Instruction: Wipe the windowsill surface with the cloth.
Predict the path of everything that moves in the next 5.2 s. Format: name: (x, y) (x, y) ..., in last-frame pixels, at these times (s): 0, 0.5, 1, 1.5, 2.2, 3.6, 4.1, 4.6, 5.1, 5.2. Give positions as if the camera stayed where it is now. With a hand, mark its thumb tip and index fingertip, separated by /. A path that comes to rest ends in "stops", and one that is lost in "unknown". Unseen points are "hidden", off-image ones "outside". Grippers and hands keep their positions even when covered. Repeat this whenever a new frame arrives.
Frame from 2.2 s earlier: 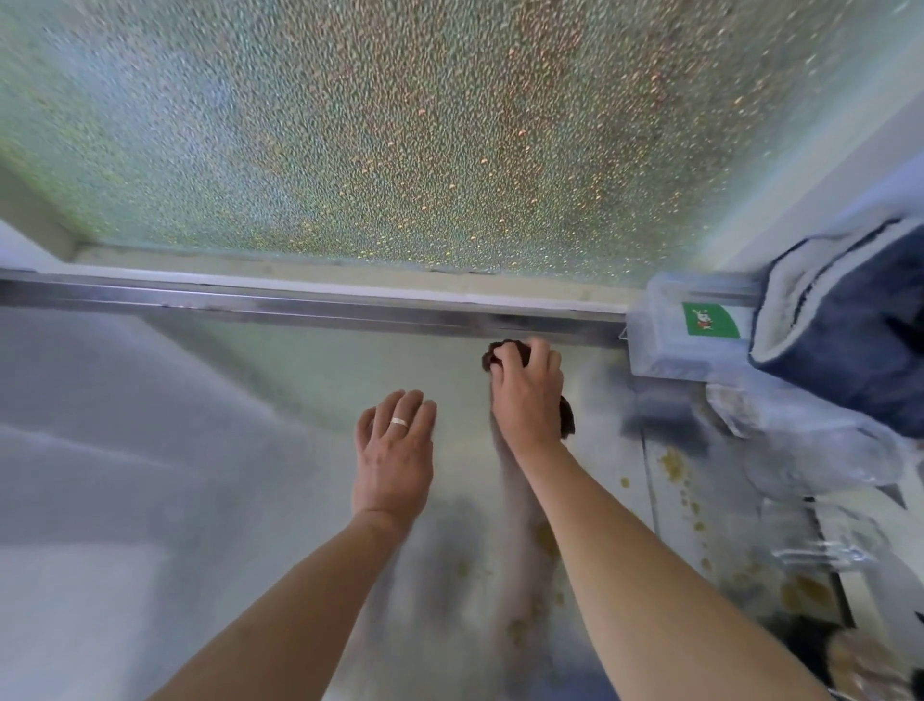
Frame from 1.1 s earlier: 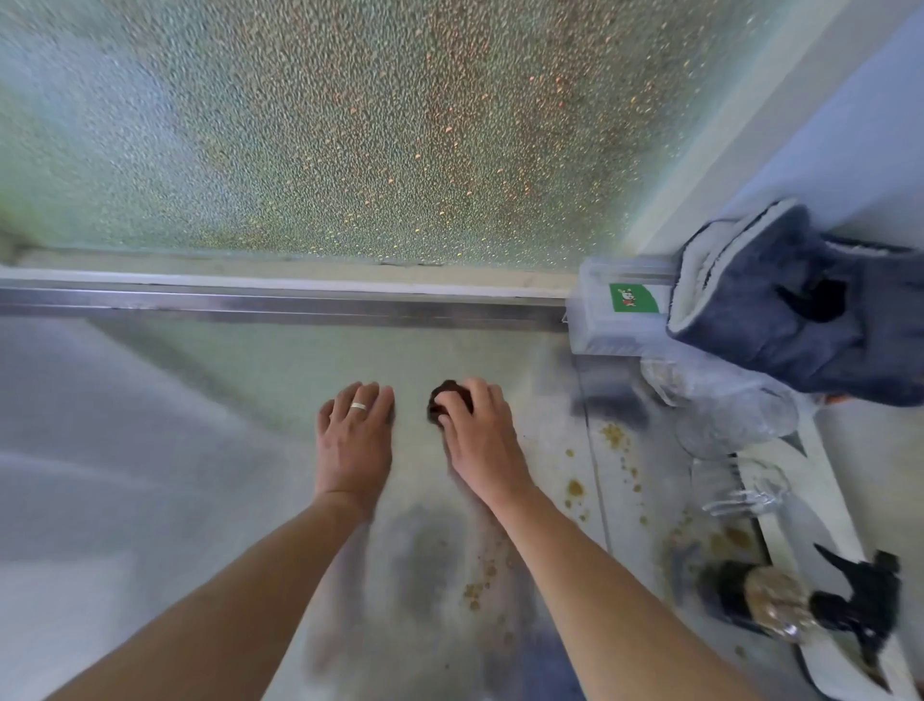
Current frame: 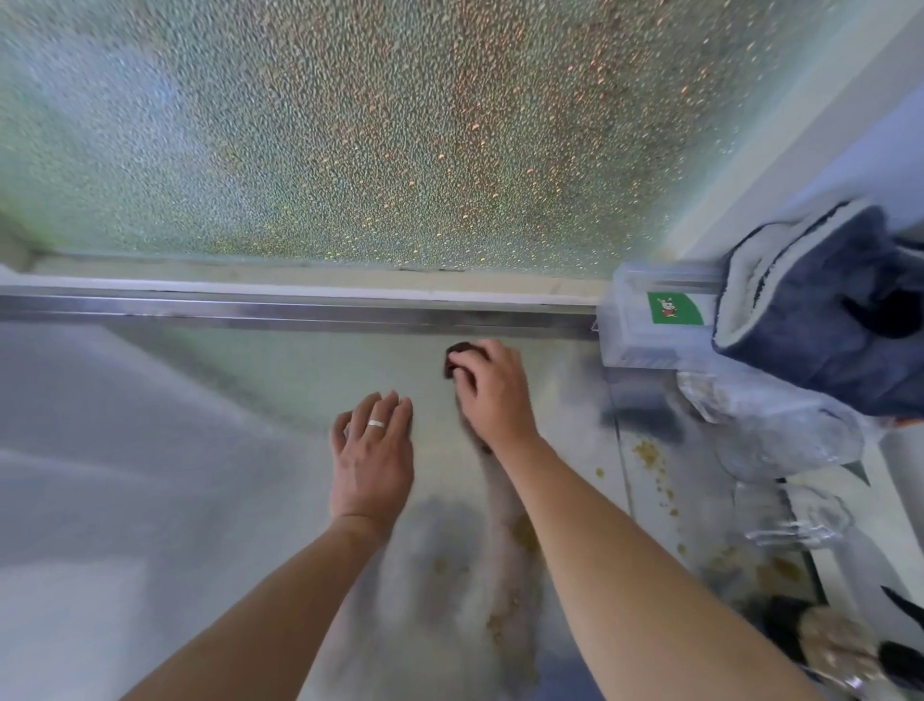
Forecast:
dark brown cloth: (471, 369) (490, 349) (418, 374) (473, 348) (538, 376) (536, 613) (512, 608) (535, 455) (508, 501) (498, 506)
left hand: (396, 439)/(402, 409) (398, 444)/(403, 409) (392, 442)/(395, 408) (394, 428)/(366, 392) (390, 426)/(370, 392) (399, 608)/(409, 551) (406, 571)/(408, 551) stops
right hand: (462, 371)/(457, 360) (484, 352)/(481, 343) (413, 377)/(405, 368) (461, 345)/(464, 338) (529, 374)/(532, 362) (519, 605)/(522, 584) (496, 598)/(506, 589) (513, 438)/(528, 433) (542, 470)/(534, 451) (489, 494)/(505, 457)

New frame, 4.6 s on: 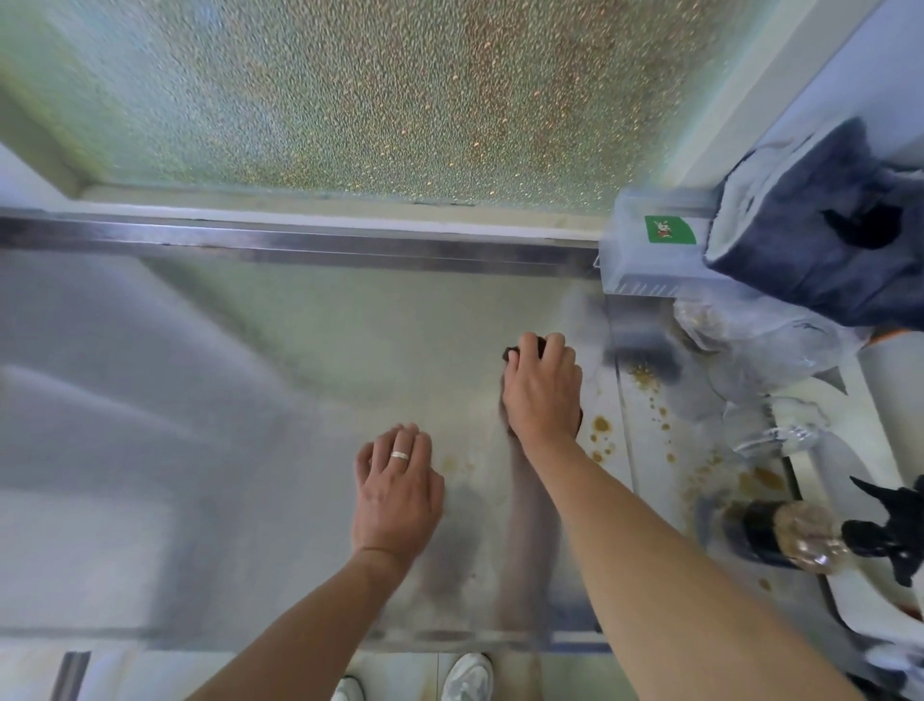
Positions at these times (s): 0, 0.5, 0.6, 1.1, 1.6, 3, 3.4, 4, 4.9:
dark brown cloth: (537, 373) (511, 411) (502, 414) (459, 486) (532, 421) (566, 336) (576, 374) (578, 511) (544, 594)
left hand: (421, 473)/(420, 449) (422, 472)/(421, 452) (422, 470)/(421, 453) (402, 464)/(418, 448) (399, 488)/(416, 452) (434, 459)/(437, 426) (433, 457)/(436, 427) (501, 511)/(500, 470) (502, 555)/(507, 511)
right hand: (517, 357)/(531, 353) (542, 380)/(536, 368) (494, 400)/(509, 374) (438, 489)/(462, 442) (526, 435)/(524, 399) (557, 349)/(552, 314) (567, 388)/(566, 349) (563, 537)/(561, 484) (526, 625)/(515, 563)

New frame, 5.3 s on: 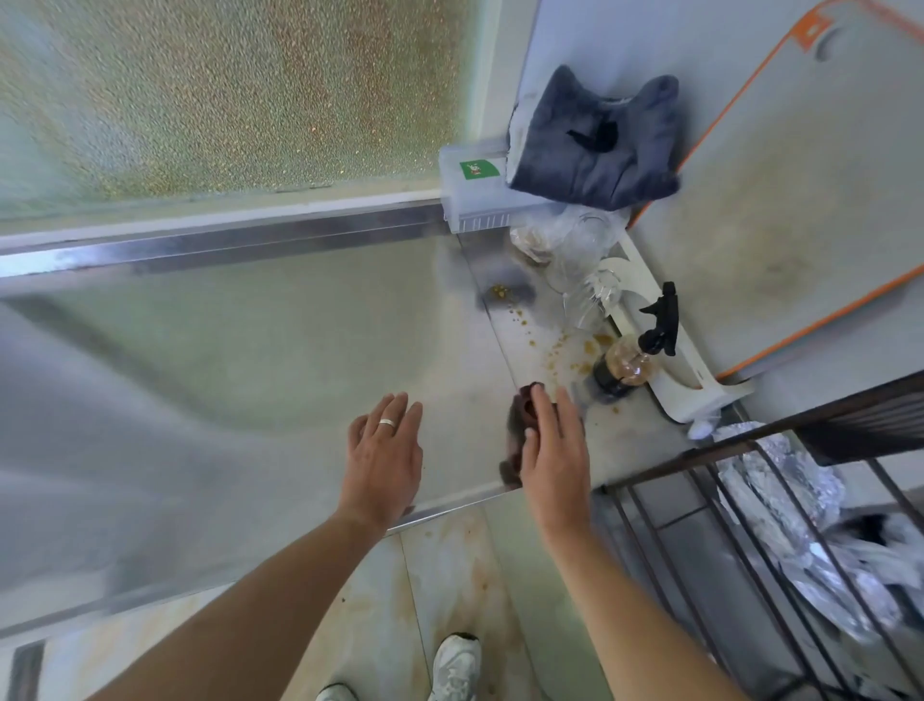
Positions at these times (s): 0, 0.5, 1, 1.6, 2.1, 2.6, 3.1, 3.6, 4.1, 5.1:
dark brown cloth: (525, 431) (519, 385) (511, 320) (498, 281) (543, 339) (556, 391) (560, 371) (604, 419) (622, 424) (589, 365)
clear spray bottle with black trigger: (631, 361) (631, 361) (631, 361) (631, 361) (631, 361) (631, 361) (631, 361) (631, 361) (632, 353) (547, 307)
left hand: (406, 443)/(412, 415) (415, 395)/(418, 362) (424, 357)/(419, 329) (424, 361)/(418, 328) (427, 375)/(423, 343) (432, 408)/(435, 373) (433, 404)/(434, 372) (550, 384)/(562, 352) (654, 370)/(638, 343) (551, 327)/(549, 282)
right hand: (534, 434)/(542, 396) (502, 392)/(509, 359) (477, 330)/(497, 297) (479, 284)/(488, 257) (520, 346)/(538, 315) (537, 424)/(552, 378) (544, 395)/(557, 364) (580, 418)/(613, 410) (616, 414)/(630, 420) (568, 367)/(578, 336)

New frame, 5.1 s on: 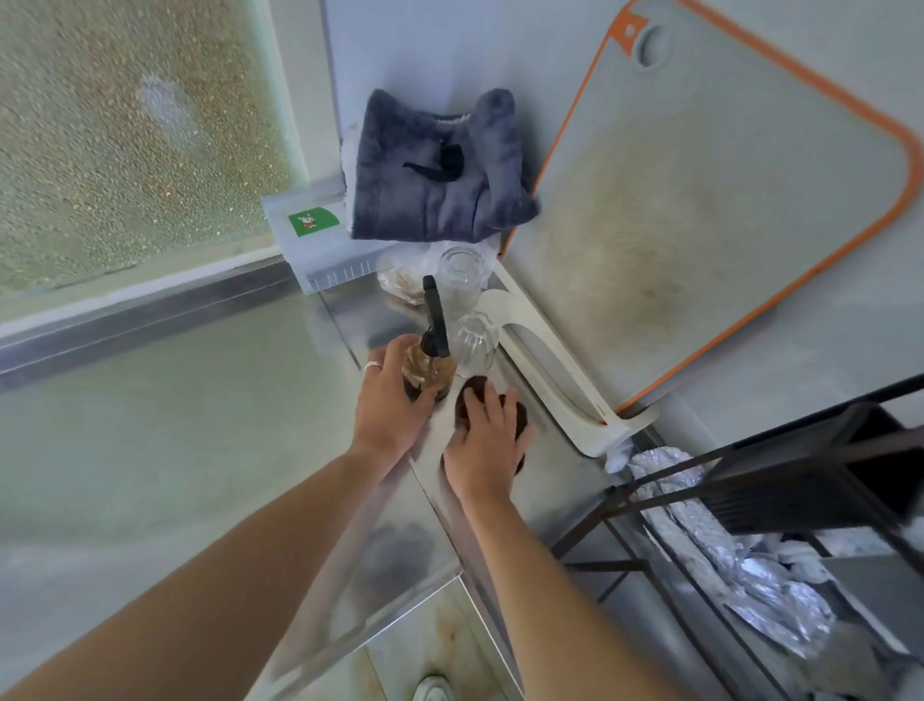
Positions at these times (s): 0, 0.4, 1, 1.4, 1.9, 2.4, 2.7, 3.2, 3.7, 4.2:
dark brown cloth: (489, 416) (487, 445) (434, 414) (420, 397) (485, 445) (497, 479) (445, 436) (405, 409) (523, 493) (368, 531)
clear spray bottle with black trigger: (429, 363) (410, 356) (376, 347) (368, 346) (419, 376) (506, 385) (513, 382) stops
left hand: (435, 390)/(421, 338) (426, 378)/(406, 329) (391, 367)/(370, 318) (385, 366)/(362, 316) (436, 404)/(418, 350) (512, 415)/(483, 391) (356, 422)/(368, 406) (311, 474)/(313, 436) (308, 547)/(321, 504) (224, 595)/(229, 547)
right hand: (467, 424)/(472, 385) (458, 455)/(473, 419) (403, 419)/(408, 385) (405, 407)/(387, 386) (478, 452)/(496, 439) (438, 495)/(475, 459) (420, 447)/(432, 412) (393, 437)/(380, 398) (482, 518)/(524, 474) (333, 547)/(349, 500)

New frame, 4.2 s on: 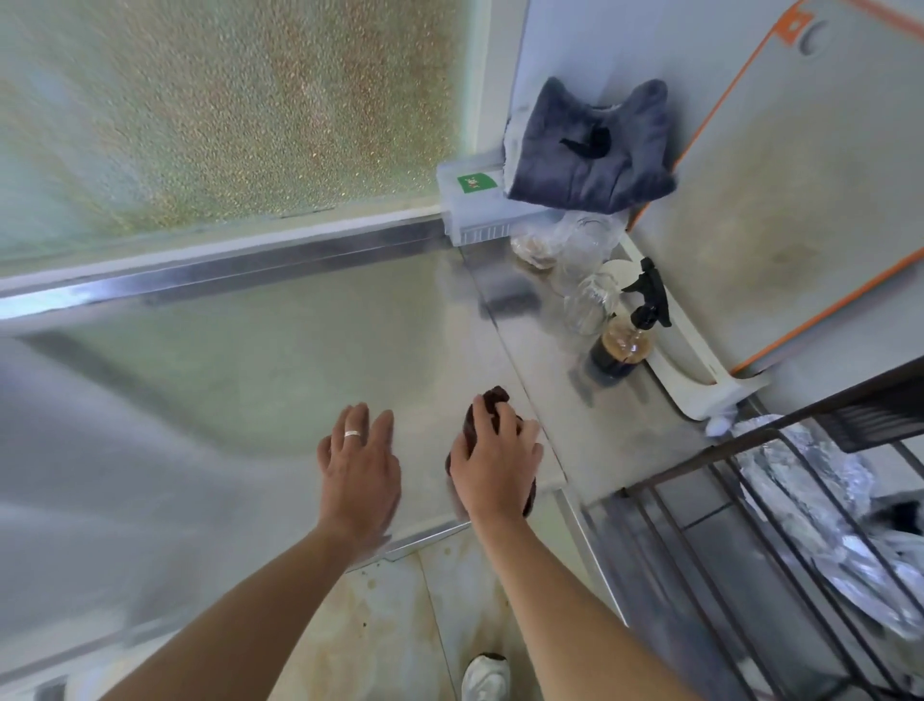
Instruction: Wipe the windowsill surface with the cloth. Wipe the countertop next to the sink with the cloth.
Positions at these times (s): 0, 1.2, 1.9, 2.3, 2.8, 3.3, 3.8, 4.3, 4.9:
dark brown cloth: (491, 434) (372, 464) (384, 482) (520, 516) outside hidden hidden hidden hidden
left hand: (379, 455)/(385, 422) (323, 456)/(331, 430) (351, 488)/(355, 469) (404, 482)/(414, 473) outside outside unknown
right hand: (463, 439)/(478, 407) (389, 475)/(369, 455) (395, 518)/(378, 494) (511, 528)/(513, 508) outside unknown

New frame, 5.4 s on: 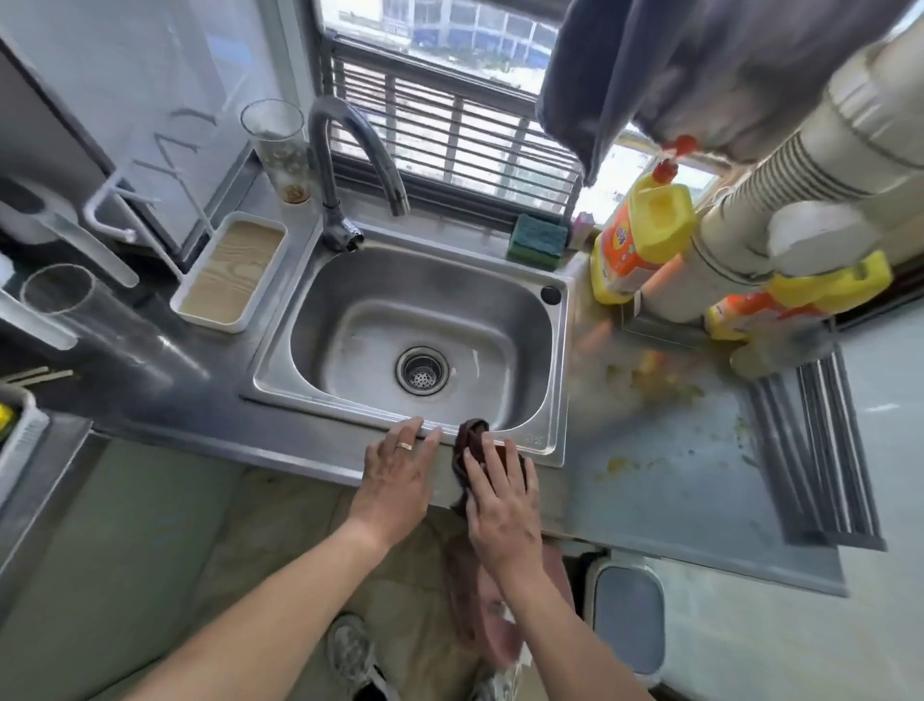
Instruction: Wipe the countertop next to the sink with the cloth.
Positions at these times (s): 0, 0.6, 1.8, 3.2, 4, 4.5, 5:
dark brown cloth: (479, 455) (647, 448) (619, 368) (738, 413) (708, 490) (765, 501) (644, 469)
left hand: (415, 496)/(433, 441) (546, 478)/(552, 446) (577, 426)/(555, 410) (631, 465)/(617, 417) (642, 467)/(622, 417) (612, 479)/(598, 438) (608, 473)/(602, 438)
right hand: (475, 501)/(469, 454) (647, 472)/(639, 440) (605, 379)/(617, 353) (726, 423)/(731, 396) (690, 515)/(682, 473) (748, 518)/(754, 488) (642, 498)/(620, 458)

